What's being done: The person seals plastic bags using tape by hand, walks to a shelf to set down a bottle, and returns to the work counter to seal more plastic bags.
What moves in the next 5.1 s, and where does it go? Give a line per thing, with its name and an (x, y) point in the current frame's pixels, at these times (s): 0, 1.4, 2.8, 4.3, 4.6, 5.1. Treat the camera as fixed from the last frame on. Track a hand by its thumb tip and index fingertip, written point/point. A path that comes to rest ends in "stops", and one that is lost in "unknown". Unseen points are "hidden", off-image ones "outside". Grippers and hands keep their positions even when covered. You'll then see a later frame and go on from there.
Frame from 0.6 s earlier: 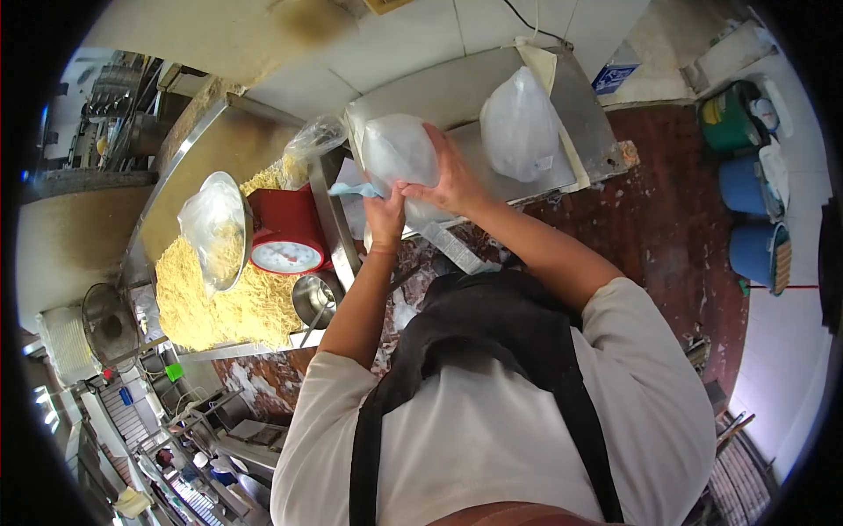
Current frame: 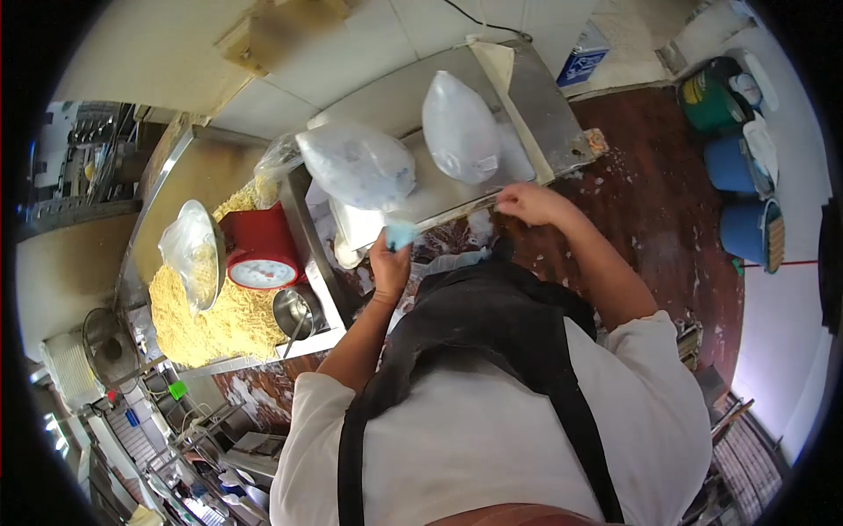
clear plastic strip with light blue ends: (406, 247) (313, 253) (391, 230) (357, 237) (385, 246) (424, 230)
translucent plastic bag: (460, 129) (405, 217) (351, 171) (336, 159) (355, 170) (349, 168)
left hand: (409, 231)/(401, 226) (359, 247)/(368, 224) (344, 167)/(344, 157) (357, 202)/(339, 188) (383, 215)/(369, 208) (435, 208)/(437, 213)
right hand: (498, 207)/(497, 197) (407, 242)/(391, 224) (389, 143)/(392, 133) (346, 196)/(364, 136) (398, 205)/(403, 172) (502, 151)/(510, 142)

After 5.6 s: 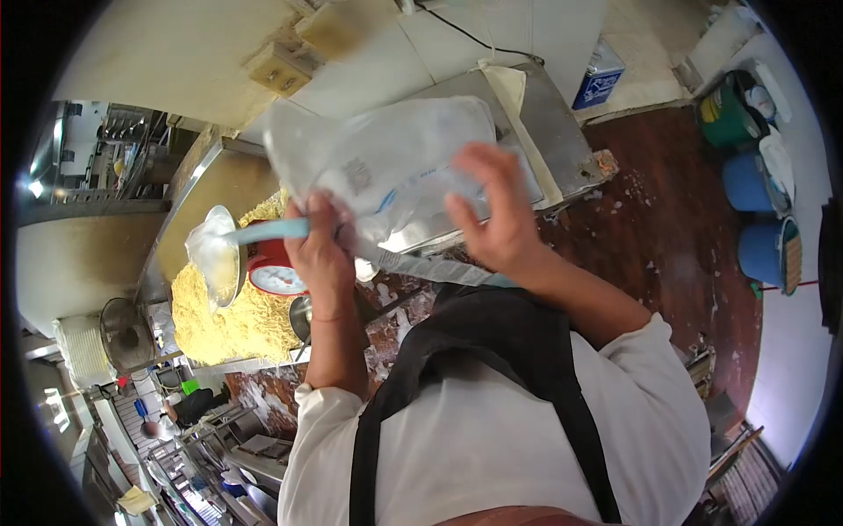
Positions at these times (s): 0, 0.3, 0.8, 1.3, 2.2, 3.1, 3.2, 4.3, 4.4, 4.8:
clear plastic strip with light blue ends: (362, 249) (270, 297) (321, 264) (270, 263) (258, 164) (380, 238) (379, 240) (392, 241) (395, 261) (444, 244)
translucent plastic bag: (379, 164) (335, 226) (283, 347) (300, 342) (259, 247) (351, 175) (358, 169) (342, 179) (350, 178) (373, 193)
left hand: (316, 195)/(323, 189) (268, 275)/(265, 246) (302, 291)/(320, 276) (296, 270)/(313, 263) (291, 197)/(301, 187) (355, 169)/(359, 162) (357, 166)/(362, 160) (374, 219)/(368, 210) (381, 229)/(376, 222) (454, 202)/(445, 189)
right hand: (445, 207)/(453, 164) (433, 177)/(453, 133) (341, 269)/(310, 255) (357, 284)/(340, 259) (339, 184)/(325, 151) (403, 171)/(405, 168) (406, 175)/(408, 174) (382, 218)/(395, 171) (402, 222)/(409, 185) (501, 217)/(502, 209)

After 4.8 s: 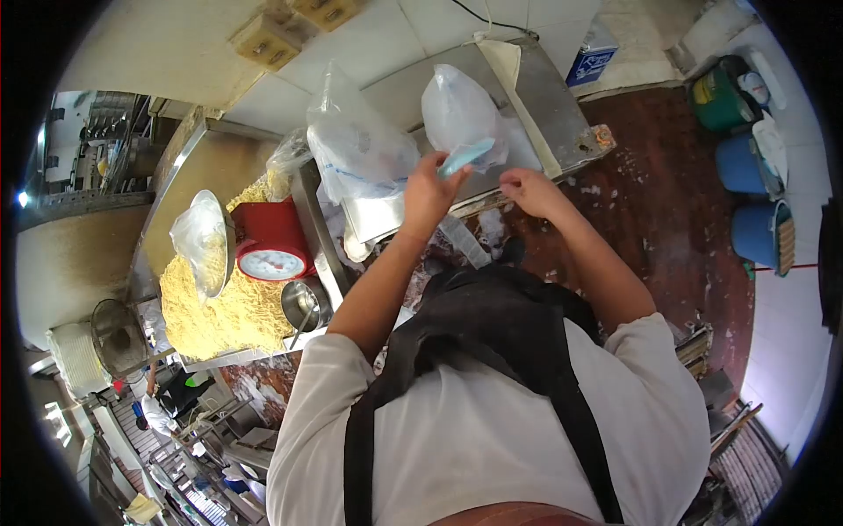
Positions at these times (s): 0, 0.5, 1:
clear plastic strip with light blue ends: (445, 217) (339, 162) hidden
translucent plastic bag: (462, 117) (429, 69) (436, 320)
left hand: (454, 173)/(445, 160) (351, 135)/(349, 141) (310, 263)/(351, 243)
right hand: (502, 189)/(502, 181) (522, 136)/(521, 122) (414, 209)/(403, 207)

